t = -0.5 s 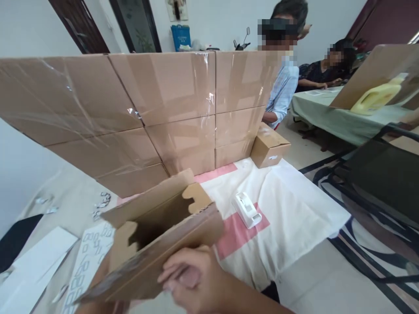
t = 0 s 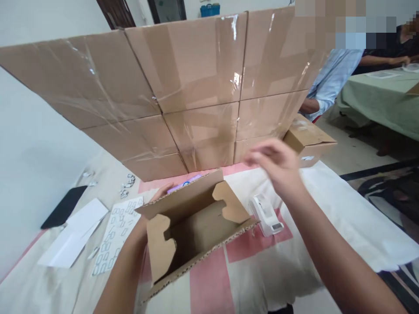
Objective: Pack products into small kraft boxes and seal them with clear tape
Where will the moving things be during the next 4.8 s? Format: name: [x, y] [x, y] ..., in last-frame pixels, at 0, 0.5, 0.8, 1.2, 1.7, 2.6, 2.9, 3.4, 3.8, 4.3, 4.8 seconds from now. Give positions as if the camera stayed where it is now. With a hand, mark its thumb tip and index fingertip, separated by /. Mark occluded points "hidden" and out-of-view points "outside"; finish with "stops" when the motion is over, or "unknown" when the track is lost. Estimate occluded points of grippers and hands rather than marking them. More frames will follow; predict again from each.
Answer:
small kraft box: [195, 234] [195, 234] [195, 234] [195, 234] [195, 234] [194, 240] [193, 266] [198, 246] [189, 242] [188, 238] [194, 231]
purple tissue pack: hidden [198, 181] [214, 153] [226, 134] [163, 213] [216, 200] [197, 214] [203, 200] [192, 217] [190, 219] [193, 224]
right hand: [252, 160]/[254, 157] [203, 191]/[196, 182] [220, 161]/[217, 153] [205, 169]/[220, 125] [173, 256]/[141, 215] [203, 230]/[191, 183] [200, 257]/[173, 194] [199, 234]/[192, 177] [191, 254]/[163, 202] [188, 249]/[175, 215] [182, 233]/[197, 234]

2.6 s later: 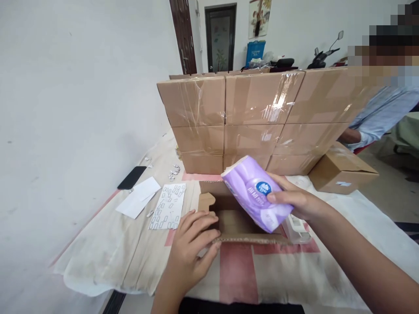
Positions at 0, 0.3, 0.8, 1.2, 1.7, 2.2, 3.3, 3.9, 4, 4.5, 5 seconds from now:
small kraft box: [236, 218] [241, 230] [240, 221] [232, 218] [232, 215] [235, 212] [239, 205] [234, 194] [227, 195] stops
purple tissue pack: [257, 194] [237, 201] [242, 193] [232, 203] [224, 208] [230, 211] hidden hidden [229, 193] stops
left hand: [214, 238]/[220, 232] [198, 272]/[224, 238] [207, 227]/[228, 212] [205, 224]/[191, 203] [205, 229]/[191, 201] [206, 222]/[194, 199] [234, 224]/[230, 200] [234, 214]/[233, 190] [251, 228]/[257, 211] [316, 240]/[305, 210] [314, 243]/[301, 214]
right hand: [264, 196]/[246, 174] [247, 224]/[236, 177] [245, 211]/[246, 170] [239, 222]/[224, 181] [228, 225]/[222, 197] [232, 208]/[240, 214] [274, 205]/[260, 199] [312, 217]/[305, 228] [312, 218]/[303, 229] [305, 214]/[299, 225] [303, 216]/[301, 227]

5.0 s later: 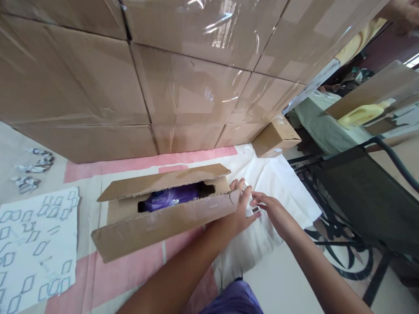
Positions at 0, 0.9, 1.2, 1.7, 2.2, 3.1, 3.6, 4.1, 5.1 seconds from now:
small kraft box: [167, 208] [167, 208] [167, 208] [167, 208] [167, 208] [167, 208] [180, 207] [176, 194] [179, 195]
strip of clear tape: hidden [254, 212] [250, 210] [253, 213] [252, 211] [244, 210] [232, 209] [221, 171] [198, 184]
left hand: [260, 213]/[252, 188] [256, 210]/[250, 183] [255, 209]/[250, 183] [256, 209]/[250, 183] [253, 208]/[250, 183] [269, 222]/[266, 196] [190, 212]/[191, 173] [207, 185]/[192, 161] [156, 180]/[165, 190]
right hand: [256, 194]/[252, 203] [258, 210]/[265, 225] [255, 209]/[264, 224] [256, 214]/[264, 229] [253, 213]/[264, 227] unknown

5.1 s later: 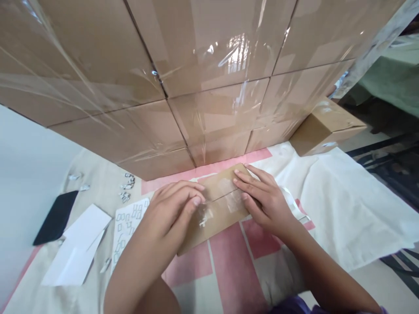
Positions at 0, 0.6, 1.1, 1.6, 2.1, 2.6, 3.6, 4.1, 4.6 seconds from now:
small kraft box: [216, 206] [217, 203] [217, 203] [220, 198] [226, 197] stops
left hand: [196, 198]/[204, 205] [210, 204]/[204, 200] [207, 191]/[208, 183] [209, 191]/[210, 179] [119, 243]/[135, 226] [128, 246]/[136, 231] [136, 218]/[141, 211] [140, 210]/[142, 199] [129, 213]/[131, 204]
right hand: [244, 195]/[233, 184] [245, 195]/[233, 181] [244, 194]/[233, 182] [246, 191]/[234, 180] [158, 311]/[129, 307] [148, 247]/[137, 226] stops

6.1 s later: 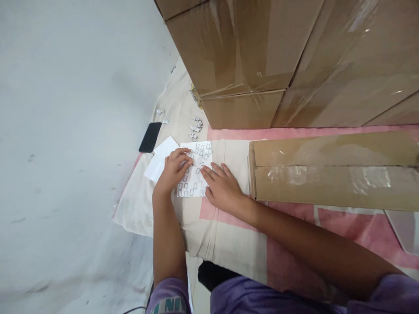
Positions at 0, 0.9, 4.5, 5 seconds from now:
small kraft box: [334, 172] [334, 172] [311, 169] [303, 170]
small white label sticker: [192, 156] [206, 196] [333, 197] [329, 199]
left hand: [190, 161]/[192, 164] [200, 201]/[201, 200] unknown
right hand: [207, 186]/[201, 170] [211, 195]/[205, 192] [328, 203]/[329, 168] [322, 202]/[324, 166]

